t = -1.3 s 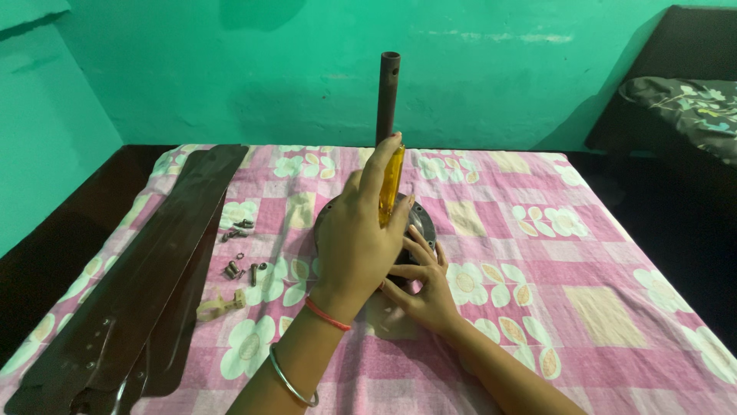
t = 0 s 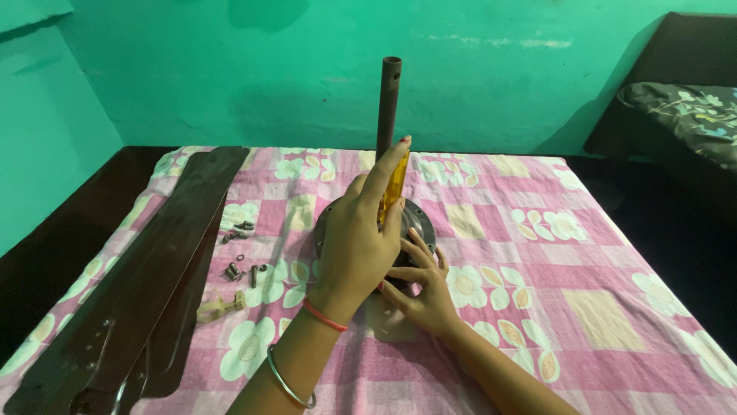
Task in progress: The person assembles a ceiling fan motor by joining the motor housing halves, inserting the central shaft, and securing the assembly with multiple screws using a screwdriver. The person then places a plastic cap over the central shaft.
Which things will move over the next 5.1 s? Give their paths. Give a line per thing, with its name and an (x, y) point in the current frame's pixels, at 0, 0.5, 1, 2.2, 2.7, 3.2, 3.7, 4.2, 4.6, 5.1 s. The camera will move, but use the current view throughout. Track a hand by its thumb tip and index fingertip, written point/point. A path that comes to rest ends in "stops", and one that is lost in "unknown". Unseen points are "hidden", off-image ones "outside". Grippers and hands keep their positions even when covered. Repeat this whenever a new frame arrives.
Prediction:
yellow-handled screwdriver: (389, 201) (384, 205) (389, 201) (383, 202) (385, 204) (383, 200) (382, 209) (379, 336) (370, 342) (363, 337)
fan motor housing with shaft: (380, 239) (380, 239) (380, 239) (380, 239) (380, 239) (380, 239) (380, 239) (380, 239) (380, 239) (363, 234)
left hand: (403, 200)/(402, 140) (405, 196)/(391, 141) (403, 199)/(393, 140) (397, 205)/(389, 139) (399, 208)/(390, 143) (394, 204)/(385, 138) (394, 211)/(369, 145) (385, 347)/(401, 326) (378, 332)/(376, 319) (321, 284)/(333, 264)
right hand: (381, 288)/(378, 273) (382, 288)/(378, 272) (381, 288)/(377, 272) (380, 294)/(378, 273) (379, 294)/(378, 275) (380, 293)/(379, 275) (380, 291)/(377, 273) (405, 293)/(384, 274) (383, 291)/(380, 271) (371, 298)/(360, 279)

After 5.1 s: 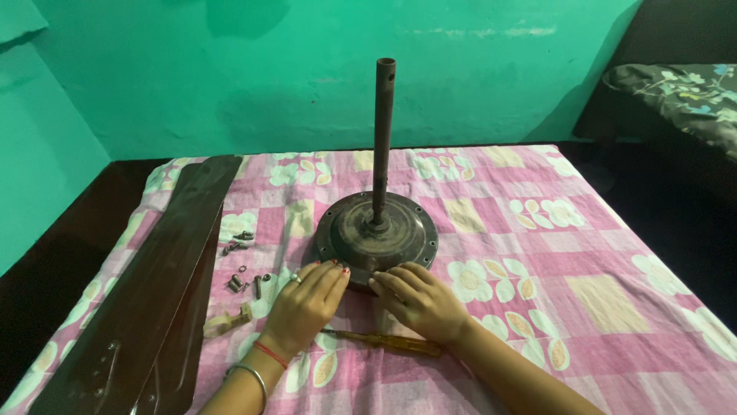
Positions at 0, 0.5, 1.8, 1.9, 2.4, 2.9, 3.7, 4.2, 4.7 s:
left hand: (334, 289)/(345, 267) (355, 295)/(362, 276) (332, 287)/(337, 269) (334, 288)/(339, 271) (327, 287)/(337, 263) (343, 296)/(353, 276) (343, 298)/(353, 277) (327, 290)/(337, 270) (339, 295)/(352, 276)
right hand: (385, 299)/(373, 281) (401, 297)/(395, 279) (380, 303)/(363, 282) (384, 303)/(368, 283) (373, 297)/(359, 275) (389, 298)/(378, 278) (405, 298)/(397, 277) (385, 304)/(375, 282) (408, 297)/(401, 277)

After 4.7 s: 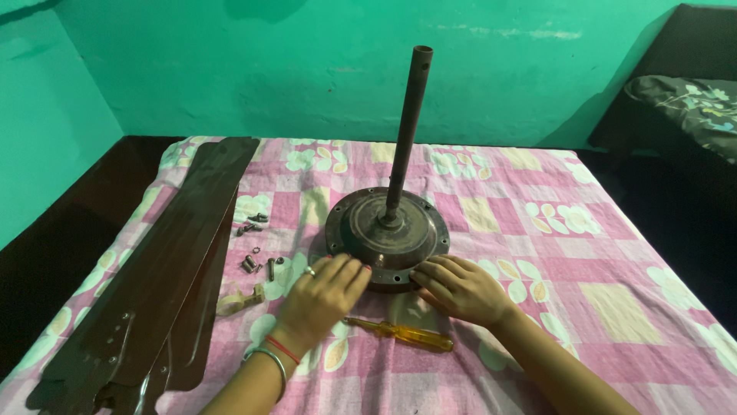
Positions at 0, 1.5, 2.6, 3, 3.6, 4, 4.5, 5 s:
small metal washer: (256, 249) (256, 249) (280, 238) (392, 246) (400, 270) hidden hidden hidden
left hand: (350, 283)/(365, 266) (221, 225)/(220, 232) (262, 237)/(262, 231) (329, 256)/(333, 241) (366, 295)/(380, 273) (394, 295)/(396, 264) (397, 291)/(401, 269) (397, 292)/(401, 267)
right hand: (420, 291)/(414, 270) (275, 261)/(268, 256) (280, 239)/(277, 231) (398, 248)/(393, 239) (410, 270)/(402, 261) (423, 244)/(422, 221) (424, 246)/(431, 213) (425, 245)/(430, 213)

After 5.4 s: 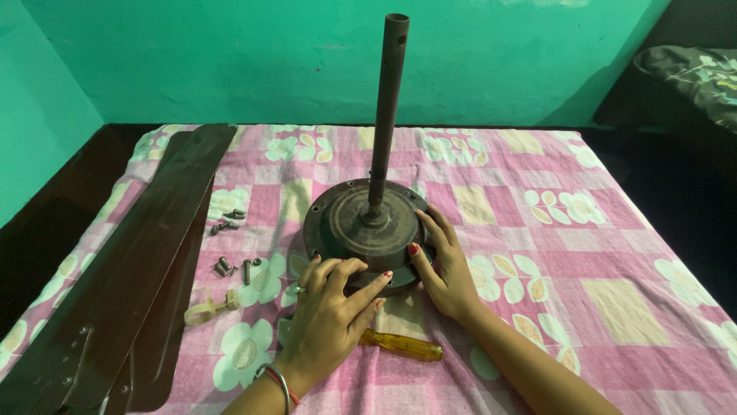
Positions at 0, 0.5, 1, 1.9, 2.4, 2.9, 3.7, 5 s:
yellow-handled screwdriver: (381, 339) (381, 339) (381, 339) (381, 339) (381, 339) (386, 337) (321, 243) (382, 207)
short metal screw: (225, 263) (225, 263) (232, 253) (247, 231) (381, 232) (390, 270) (388, 275) (390, 277)
left hand: (382, 305)/(387, 275) (301, 247)/(297, 221) (202, 234)/(201, 224) (233, 237)/(231, 230) (356, 320)/(348, 309) (374, 354)/(372, 337) (314, 267)/(310, 252) (393, 226)/(360, 159)

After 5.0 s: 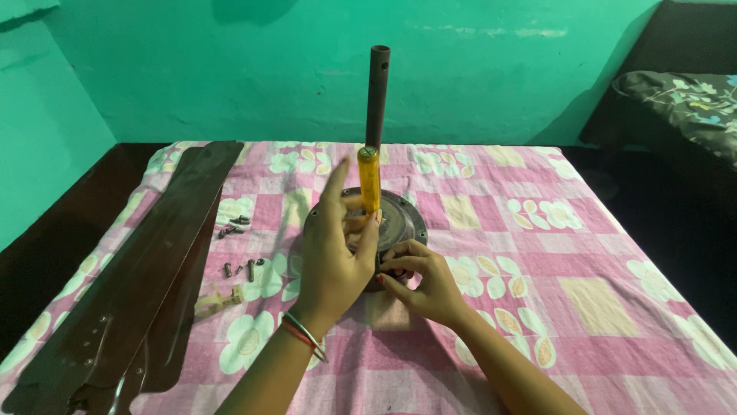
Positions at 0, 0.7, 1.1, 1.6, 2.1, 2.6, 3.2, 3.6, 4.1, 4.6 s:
yellow-handled screwdriver: (372, 210) (385, 196) (385, 193) stops
left hand: (376, 217)/(347, 160) (402, 196)/(391, 128) (404, 186)/(390, 124) (406, 181)/(391, 123) (401, 180)/(389, 122) (410, 192)/(399, 137) (399, 182)/(389, 125) (405, 187)/(397, 132) (401, 184)/(392, 121) (403, 184)/(393, 131)

